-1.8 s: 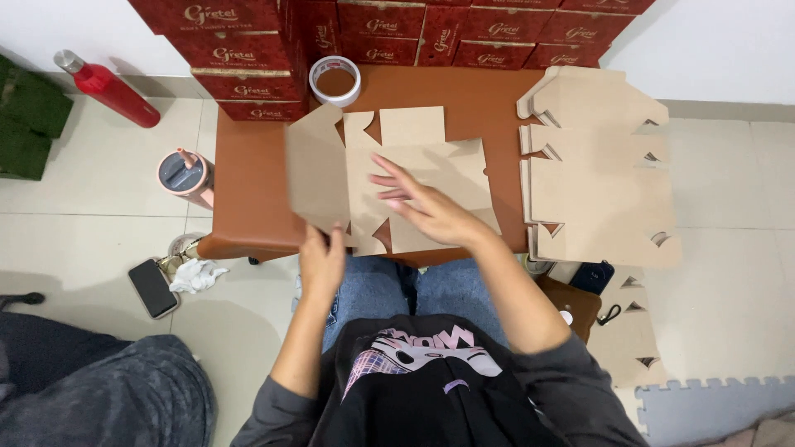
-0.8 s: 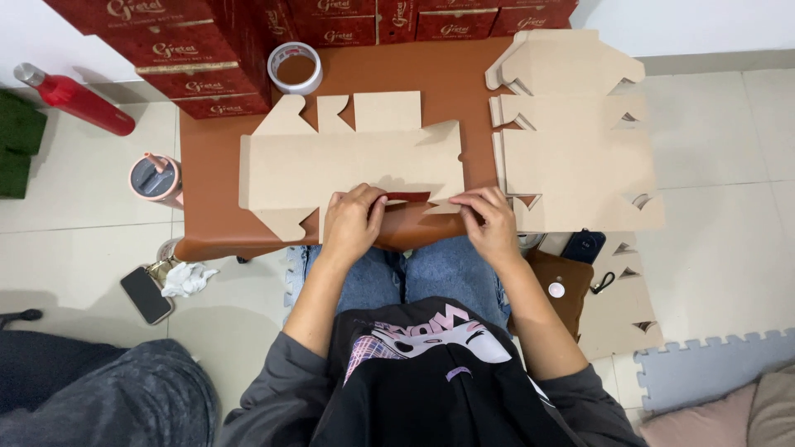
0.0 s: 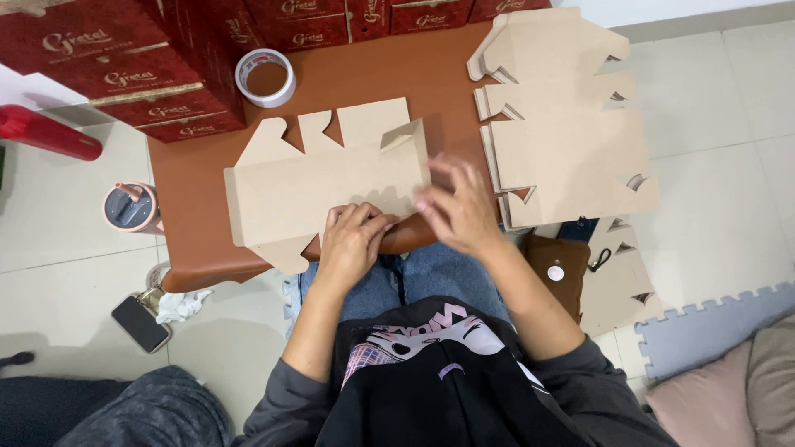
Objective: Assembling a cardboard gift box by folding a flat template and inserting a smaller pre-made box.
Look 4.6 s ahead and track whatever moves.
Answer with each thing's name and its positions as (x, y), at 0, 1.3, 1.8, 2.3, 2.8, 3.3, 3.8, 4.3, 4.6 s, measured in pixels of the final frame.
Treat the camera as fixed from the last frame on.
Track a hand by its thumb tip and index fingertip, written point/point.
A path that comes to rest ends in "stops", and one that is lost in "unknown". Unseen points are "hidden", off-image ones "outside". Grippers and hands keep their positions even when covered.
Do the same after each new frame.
red and tan cardboard gift box template: (354, 180) (377, 186) (371, 194) (370, 195) (368, 192) (366, 189) (345, 193) (324, 193) (330, 192)
left hand: (389, 227)/(392, 226) (383, 151)/(380, 131) (373, 169)/(372, 160) (374, 162)/(372, 156) (371, 155)/(371, 154) (377, 154)/(369, 154) (335, 155)/(342, 133) (286, 268)/(298, 238) (307, 247)/(314, 241)
right hand: (417, 199)/(421, 199) (455, 149)/(460, 151) (439, 146)/(441, 139) (423, 152)/(412, 150) (424, 153)/(413, 148) (426, 155)/(402, 145) (440, 167)/(402, 126) (394, 236)/(386, 226) (395, 233)/(390, 226)

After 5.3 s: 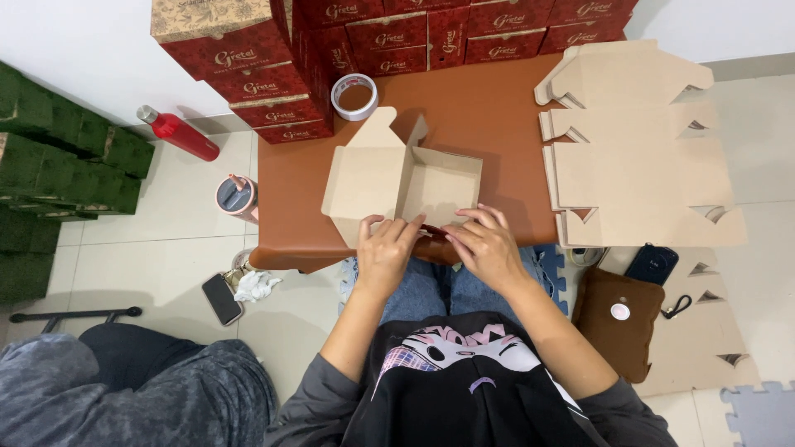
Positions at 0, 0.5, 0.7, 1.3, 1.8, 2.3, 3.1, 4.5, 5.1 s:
red and tan cardboard gift box template: (412, 189) (435, 175) (440, 190) (439, 186) (440, 184) (443, 184) (441, 187) (428, 197) (425, 193)
left hand: (415, 229)/(421, 220) (403, 220)/(408, 212) (384, 198)/(403, 179) (445, 240)/(444, 235) (442, 239)/(441, 242) (448, 240)/(448, 239) (392, 197)/(384, 191) (385, 221)/(376, 186) (392, 230)/(378, 180)
right hand: (450, 235)/(446, 231) (516, 207)/(483, 184) (487, 219)/(478, 207) (490, 215)/(493, 199) (481, 209)/(484, 201) (478, 217)/(477, 213) (539, 186)/(549, 177) (473, 214)/(485, 193) (493, 205)/(480, 179)

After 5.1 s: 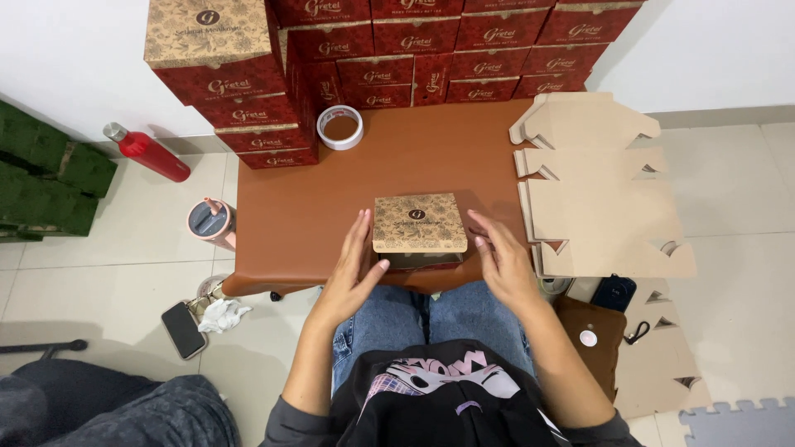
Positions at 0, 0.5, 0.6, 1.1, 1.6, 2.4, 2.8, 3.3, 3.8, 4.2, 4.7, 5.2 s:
red and tan cardboard gift box template: (420, 227) (420, 229) (419, 228) (418, 226) (418, 225) (541, 140) outside outside outside outside hidden hidden
left hand: (385, 262)/(371, 213) (384, 267)/(392, 235) (386, 267)/(397, 238) (389, 264)/(399, 246) (390, 265)/(400, 251) (478, 177)/(489, 150) outside outside outside (406, 239)/(404, 215) stops
right hand: (481, 238)/(469, 214) (463, 252)/(454, 231) (462, 252)/(453, 232) (457, 253)/(451, 235) (456, 258)/(447, 241) (561, 198)/(568, 168) outside outside outside (442, 247)/(447, 216) (508, 219)/(521, 199) (553, 216)/(554, 217)

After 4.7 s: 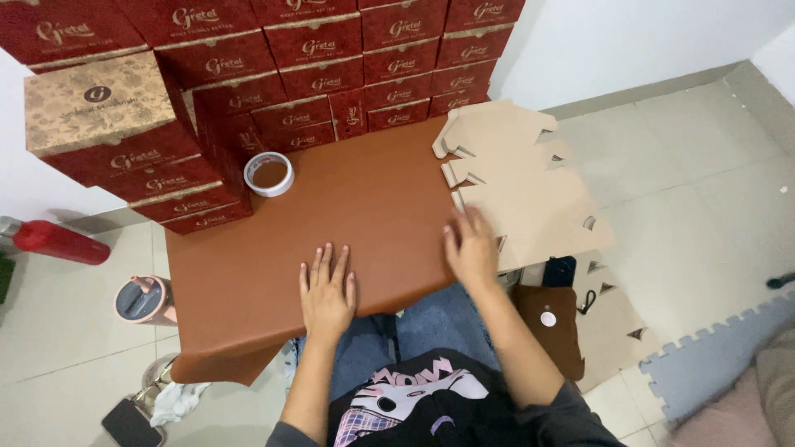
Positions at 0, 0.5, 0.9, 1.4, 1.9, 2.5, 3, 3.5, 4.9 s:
red and tan cardboard gift box template: (522, 184) (525, 182) (526, 176) (504, 191) (388, 223) (372, 231) (370, 226) (369, 232) (372, 243)
left hand: (352, 276)/(348, 249) (351, 275)/(347, 249) (486, 218)/(482, 208) (458, 213)/(456, 214) (334, 260)/(320, 251) (341, 295)/(325, 273) (345, 289)/(332, 267) (344, 290)/(344, 272) (332, 269)/(311, 250)
right hand: (446, 231)/(454, 210) (487, 219)/(490, 220) (500, 219)/(499, 214) (493, 289)/(515, 236) (440, 279)/(427, 270) (414, 270)/(402, 248) (338, 319)/(342, 273) (387, 302)/(393, 254) (372, 270)/(380, 231)

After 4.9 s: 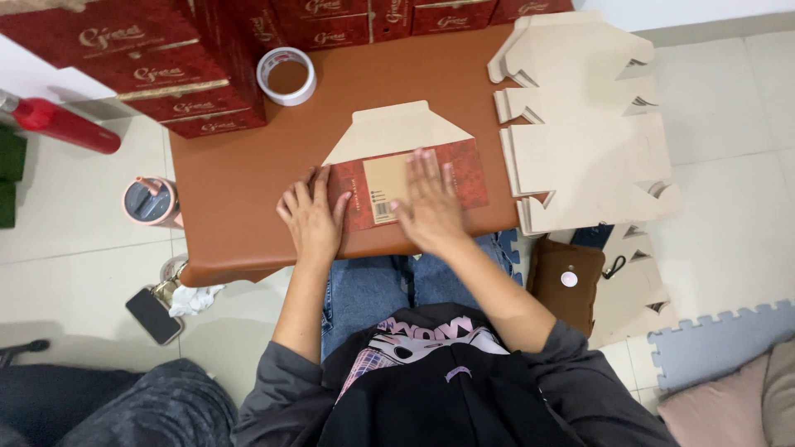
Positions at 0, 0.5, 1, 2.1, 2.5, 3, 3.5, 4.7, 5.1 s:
left hand: (351, 195)/(330, 170) (350, 194)/(329, 169) (347, 170)/(343, 152) (343, 179)/(323, 154) (343, 179)/(324, 152) (343, 176)/(358, 125) (340, 177)/(349, 142) (396, 183)/(372, 122) (396, 184)/(375, 123)
right hand: (394, 203)/(409, 159) (383, 207)/(383, 168) (457, 159)/(461, 130) (425, 174)/(432, 143) (332, 217)/(346, 169) (423, 150)/(407, 111) (372, 155)/(354, 137) (398, 185)/(405, 151) (393, 166)/(406, 128)

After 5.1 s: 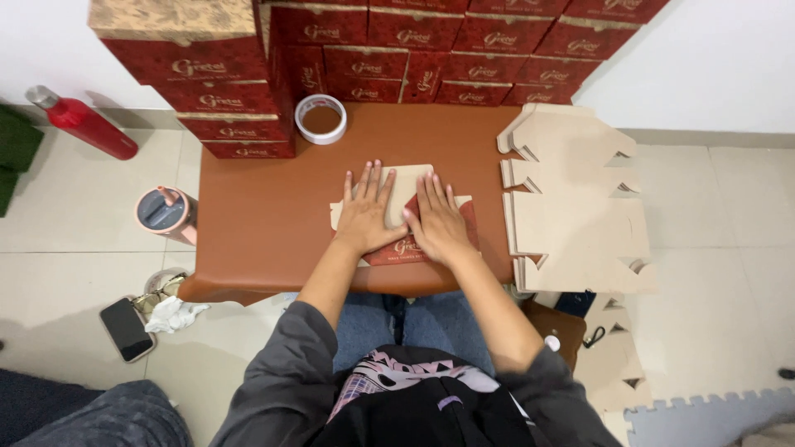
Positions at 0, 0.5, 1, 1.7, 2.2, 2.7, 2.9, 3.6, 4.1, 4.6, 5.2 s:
red and tan cardboard gift box template: (402, 216) (402, 217) (406, 215) (403, 232) (378, 226) (375, 220) (375, 223) (376, 219) (379, 207) stops
left hand: (404, 229)/(393, 172) (365, 224)/(341, 200) (400, 238)/(380, 200) (367, 186)/(371, 178) (296, 184)/(296, 175) (255, 245)/(231, 229) (309, 269)/(318, 244) (350, 299)/(345, 257) (340, 248)/(329, 238) (341, 248)/(335, 223) (334, 241)/(334, 223)
right hand: (405, 212)/(420, 181) (404, 242)/(422, 203) (403, 241)/(422, 202) (416, 246)/(428, 212) (396, 274)/(373, 258) (480, 261)/(457, 242) (497, 259)/(464, 241) (435, 268)/(431, 253) (433, 251)/(421, 232) (351, 285)/(369, 244) (365, 277)/(377, 242)

